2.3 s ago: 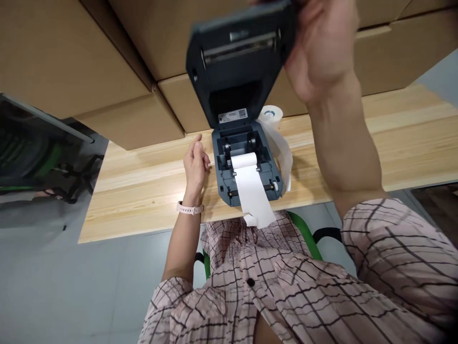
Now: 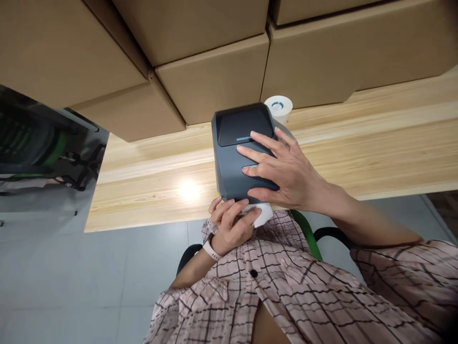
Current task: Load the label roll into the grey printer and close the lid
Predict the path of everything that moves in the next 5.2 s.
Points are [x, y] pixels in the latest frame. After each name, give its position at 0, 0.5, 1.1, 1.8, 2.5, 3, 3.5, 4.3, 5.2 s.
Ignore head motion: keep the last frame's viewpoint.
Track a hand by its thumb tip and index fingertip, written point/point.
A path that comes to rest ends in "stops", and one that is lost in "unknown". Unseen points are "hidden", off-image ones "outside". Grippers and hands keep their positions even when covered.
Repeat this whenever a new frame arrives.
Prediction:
grey label printer lid: [245, 153] [240, 103] [233, 37] [235, 40] stops
small white paper roll: [246, 162] [246, 162] [246, 162] [246, 159] [317, 137] [310, 141] stops
large white label roll: [278, 109] [278, 109] [278, 109] [278, 109] [278, 109] [277, 113] [263, 127] [242, 148] [244, 146]
left hand: [250, 217]/[258, 212] [207, 178]/[206, 150] [237, 163]/[218, 138] [231, 156]/[218, 122] [226, 158]/[217, 125] unknown

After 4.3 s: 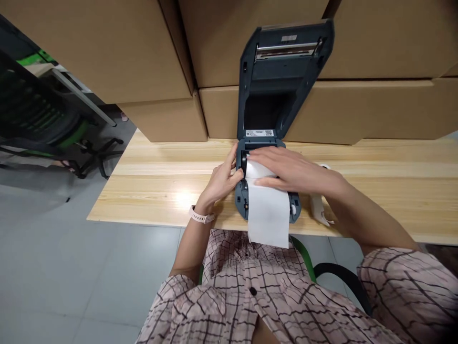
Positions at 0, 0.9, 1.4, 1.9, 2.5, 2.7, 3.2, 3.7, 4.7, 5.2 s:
grey label printer lid: [276, 81] [276, 81] [272, 78] [270, 173] [269, 170] [269, 174] [269, 174] [269, 174] [287, 131] [272, 79]
left hand: [240, 171]/[240, 141] [255, 177]/[251, 152] [274, 248]/[288, 227] [237, 249]/[252, 239] [266, 189]/[261, 148] [244, 210]/[236, 180] [274, 237]/[263, 252] [221, 217]/[234, 222] [233, 159]/[230, 141] [251, 170]/[240, 144]
right hand: [254, 187]/[247, 166] [266, 240]/[253, 204] outside/[311, 5] [292, 219]/[269, 189] [284, 204]/[278, 177] [296, 208]/[278, 184] [303, 214]/[280, 184] [264, 204]/[265, 192] [347, 173]/[335, 102] [308, 46]/outside

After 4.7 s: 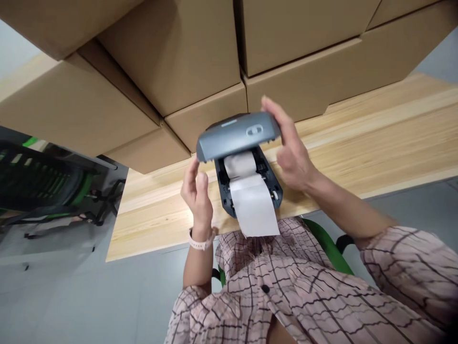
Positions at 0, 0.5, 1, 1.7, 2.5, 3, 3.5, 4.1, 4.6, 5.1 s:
grey label printer lid: [236, 134] [218, 92] stops
small white paper roll: [296, 151] [296, 151] [296, 151] [296, 151] [296, 151] [302, 158] [242, 176] stops
large white label roll: [240, 164] [240, 164] [240, 166] [288, 125] [264, 133] stops
left hand: [203, 171]/[199, 155] [231, 173]/[216, 153] [224, 179]/[219, 160] unknown
right hand: [279, 157]/[258, 101] [225, 63]/[224, 24] [236, 181]/[227, 164] [285, 137]/[269, 98] [297, 147]/[284, 138] [303, 168]/[272, 170] [240, 186]/[226, 167] [251, 208]/[242, 199] stops

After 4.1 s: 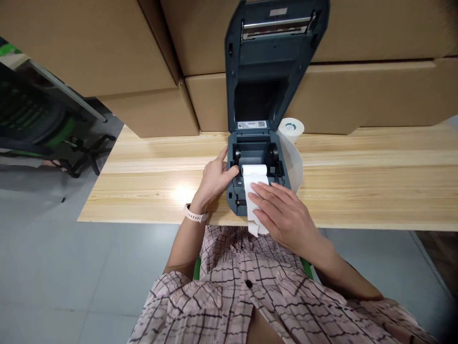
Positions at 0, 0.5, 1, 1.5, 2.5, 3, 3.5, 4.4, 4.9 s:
grey label printer lid: [267, 62] [267, 62] [267, 62] [263, 68] [264, 170] [264, 171] [264, 171] [280, 119] [266, 65]
right hand: [255, 208]/[249, 197] [256, 206]/[248, 196] [259, 206]/[250, 197] outside [259, 165]/[242, 144] [292, 180]/[267, 175] [282, 194]/[261, 180] [312, 176]/[362, 69] [258, 132]/[247, 123]

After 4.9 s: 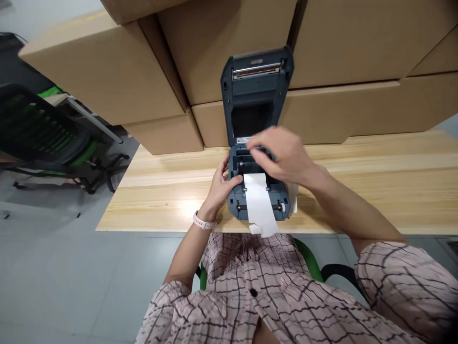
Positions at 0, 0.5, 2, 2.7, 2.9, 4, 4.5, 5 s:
grey label printer lid: [255, 96] [255, 96] [255, 96] [255, 96] [255, 96] [255, 96] [255, 93] [256, 177]
small white paper roll: [255, 179] [264, 181] hidden [306, 161] stops
large white label roll: [285, 145] [285, 145] hidden [253, 171] stops
left hand: [243, 176]/[232, 152] [238, 176]/[223, 149] [236, 177]/[227, 150] [235, 177]/[229, 152] [235, 178]/[231, 152] [248, 193]/[251, 173] [268, 245]/[283, 224] [237, 241]/[243, 223]
right hand: [252, 146]/[243, 139] [265, 185]/[246, 174] unknown

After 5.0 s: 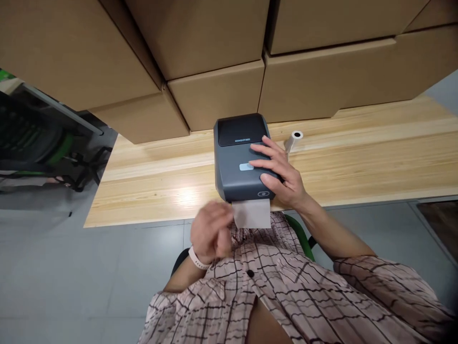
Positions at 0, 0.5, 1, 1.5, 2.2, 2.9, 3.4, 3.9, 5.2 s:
grey label printer lid: [243, 158] [245, 154] [245, 159] [245, 159] [244, 158] [247, 111] [235, 65] stops
large white label roll: [241, 150] [241, 150] [241, 150] [241, 150] [241, 150] [241, 150] [241, 150] [240, 152] [321, 140]
left hand: [227, 223]/[231, 206] [236, 179]/[214, 153] [248, 217]/[248, 223] [225, 211]/[230, 217] [221, 191]/[212, 168] [199, 146]/[205, 125] [226, 157]/[215, 140] [221, 162]/[225, 142] [221, 163]/[219, 140]
right hand: [261, 175]/[246, 163] [264, 177]/[272, 141] [263, 176]/[264, 149] [256, 179]/[243, 170] [271, 190]/[273, 156] [271, 142]/[287, 72] [248, 33]/outside [234, 162]/[219, 135] [295, 140]/[283, 130]

